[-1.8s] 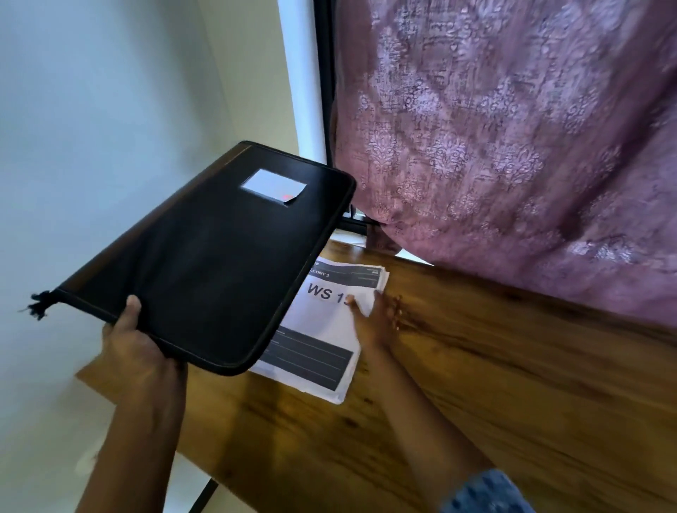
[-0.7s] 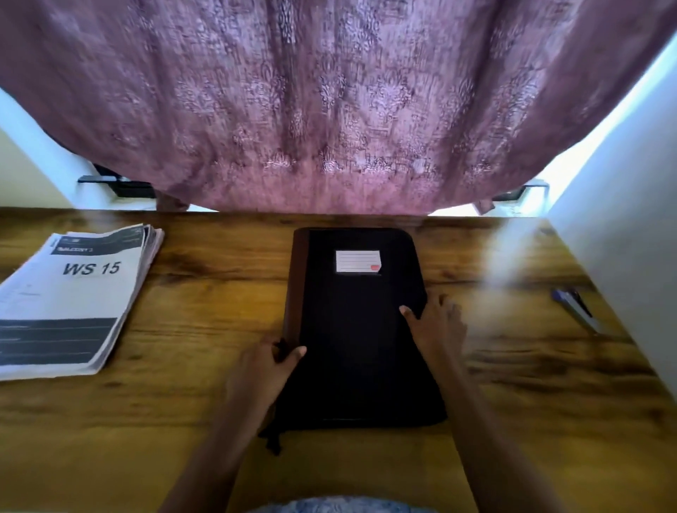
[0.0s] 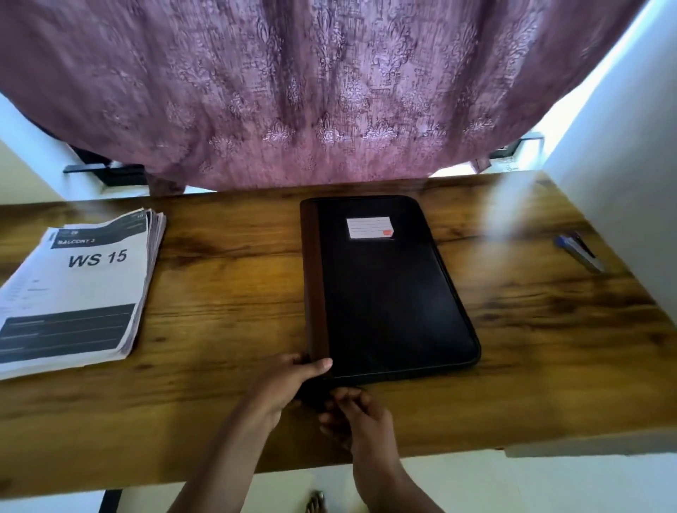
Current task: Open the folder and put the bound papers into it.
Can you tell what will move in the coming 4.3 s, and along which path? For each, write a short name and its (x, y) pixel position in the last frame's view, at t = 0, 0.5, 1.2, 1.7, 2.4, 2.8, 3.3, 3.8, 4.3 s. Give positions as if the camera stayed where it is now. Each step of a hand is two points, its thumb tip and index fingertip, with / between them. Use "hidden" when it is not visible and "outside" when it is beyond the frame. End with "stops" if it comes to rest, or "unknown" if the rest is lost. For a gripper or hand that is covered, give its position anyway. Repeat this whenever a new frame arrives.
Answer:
black zippered folder: (383, 286) (385, 286) (349, 296) (336, 295) (330, 309) (326, 321) (327, 316) (326, 312) (330, 306)
left hand: (334, 359)/(323, 364) (345, 377)/(337, 375) (290, 391)/(274, 396) (407, 364)/(411, 316) (409, 365)/(406, 319) (363, 256)/(356, 244) (346, 237)/(324, 219) (309, 256)/(306, 227) (307, 246)/(298, 230)
right hand: (338, 397)/(331, 396) (332, 390)/(329, 392) (414, 384)/(420, 379) (435, 369)/(440, 369) (407, 279)/(405, 275) (382, 226)/(383, 224) (367, 206)/(364, 202) (287, 220)/(283, 219) (314, 207)/(311, 206)

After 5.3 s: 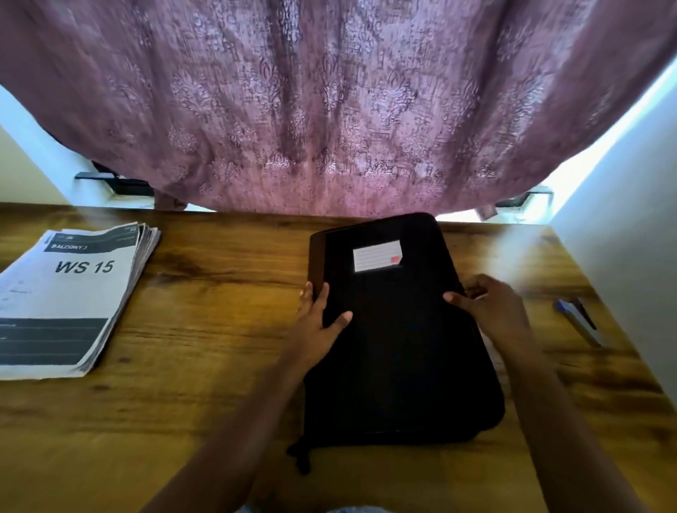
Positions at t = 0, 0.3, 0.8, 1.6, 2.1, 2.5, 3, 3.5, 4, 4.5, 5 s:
black zippered folder: (397, 328) (367, 337) (299, 341) (327, 322) stops
paper stack with WS 15 cover: (66, 298) (66, 298) (66, 298) (49, 300) (74, 306) (54, 309) (35, 305) (27, 312) (30, 298) (39, 295) (55, 302)
left hand: (349, 310)/(325, 284) (324, 242)/(342, 235) (144, 301)/(154, 276) (98, 351)/(90, 341) outside outside outside outside outside outside outside
right hand: (445, 292)/(456, 291) (349, 244)/(343, 205) (249, 326)/(244, 282) (213, 320)/(219, 298) (82, 288)/(121, 269) (83, 281)/(108, 277) (74, 280)/(89, 273) (75, 281)/(91, 280) (88, 270)/(112, 270) (103, 269)/(123, 270) (126, 275)/(147, 272)

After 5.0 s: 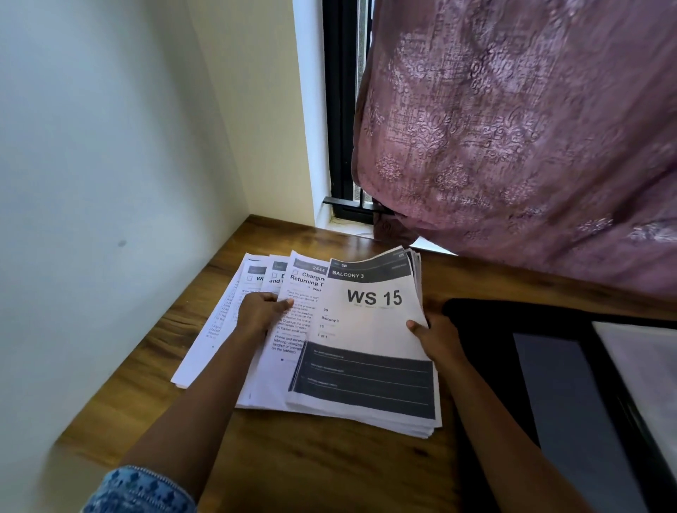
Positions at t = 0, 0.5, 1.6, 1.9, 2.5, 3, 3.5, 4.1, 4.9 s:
paper stack with WS 15 cover: (362, 341) (600, 361) stops
stapled Mouthwash Refill papers: (208, 336) (215, 326) (215, 202) (455, 276) outside outside outside outside outside
left hand: (293, 302)/(288, 302) (209, 313)/(202, 311) (131, 186)/(123, 190) (381, 264)/(377, 251) (657, 344)/outside outside (661, 337)/(624, 320) outside/(656, 362) (675, 365)/(675, 370)
right hand: (408, 319)/(416, 317) (309, 323)/(319, 285) (289, 280)/(298, 264) (467, 286)/(460, 266) outside outside outside outside outside

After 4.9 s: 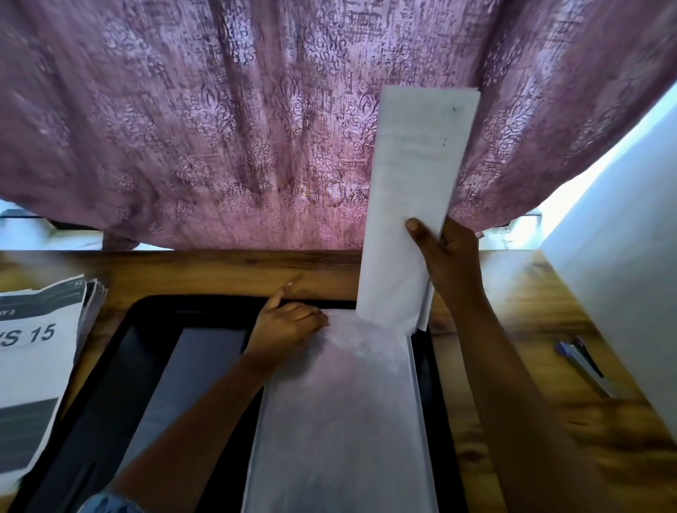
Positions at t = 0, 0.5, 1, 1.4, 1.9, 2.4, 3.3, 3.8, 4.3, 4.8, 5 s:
stapled Mouthwash Refill papers: (410, 209) (408, 193) (368, 228) (367, 249) (352, 269) (339, 278) (336, 295) (339, 294) (337, 295) (344, 297) (347, 301)
left hand: (318, 317)/(320, 321) (325, 331)/(325, 326) (317, 328)/(319, 325) (323, 314)/(324, 315) (338, 266)/(340, 266) (311, 302)/(314, 277) (292, 323)/(297, 298) (291, 316)/(295, 292) (289, 313)/(295, 290) stops
right hand: (411, 220)/(410, 214) (400, 214)/(400, 217) (368, 239)/(365, 235) (370, 247)/(368, 239) (342, 249)/(364, 249) (383, 280)/(372, 269) (379, 297)/(392, 257) (377, 359)/(401, 320) (364, 345)/(395, 314) (329, 246)/(325, 239) (329, 240)/(328, 232)

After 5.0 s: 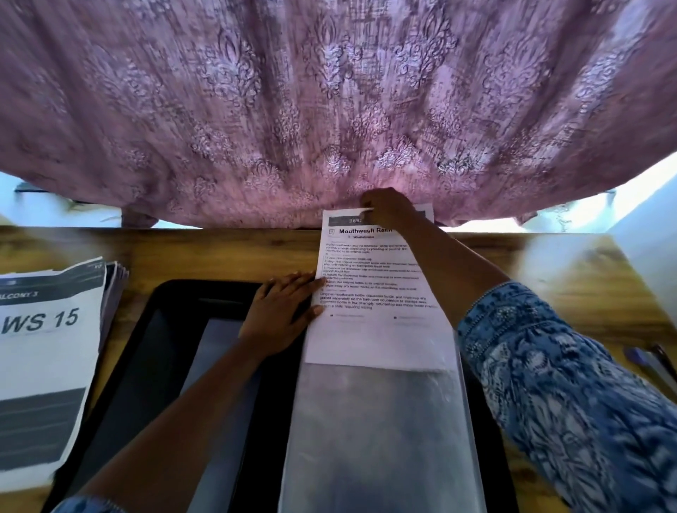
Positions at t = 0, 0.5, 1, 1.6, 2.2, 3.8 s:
stapled Mouthwash Refill papers: (381, 288) (371, 365) (363, 437) (379, 434) (377, 434) (184, 430)
left hand: (319, 303)/(322, 277) (320, 305)/(310, 264) (315, 303)/(313, 263) (315, 301)/(314, 267) (314, 302)/(312, 269) (122, 437)/(136, 418)
right hand: (362, 220)/(361, 210) (365, 268)/(360, 263) (359, 330)/(359, 329) (404, 318)/(402, 316) (429, 319)/(423, 320) (226, 481)/(212, 414)

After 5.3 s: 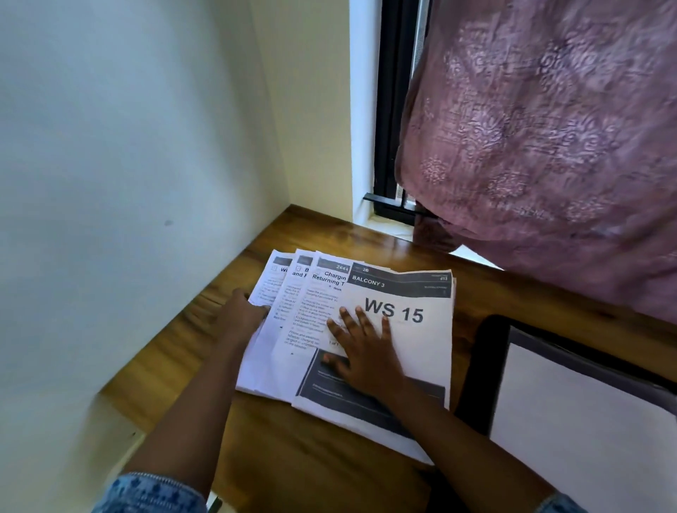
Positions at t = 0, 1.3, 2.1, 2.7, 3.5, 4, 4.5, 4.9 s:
stapled Wipe the TV Stand papers: (262, 323) (321, 270) outside outside outside outside outside outside
left hand: (273, 303)/(252, 298) (262, 245)/(262, 235) outside outside outside outside outside outside
right hand: (324, 354)/(335, 335) (368, 266)/(368, 250) outside outside outside outside outside outside

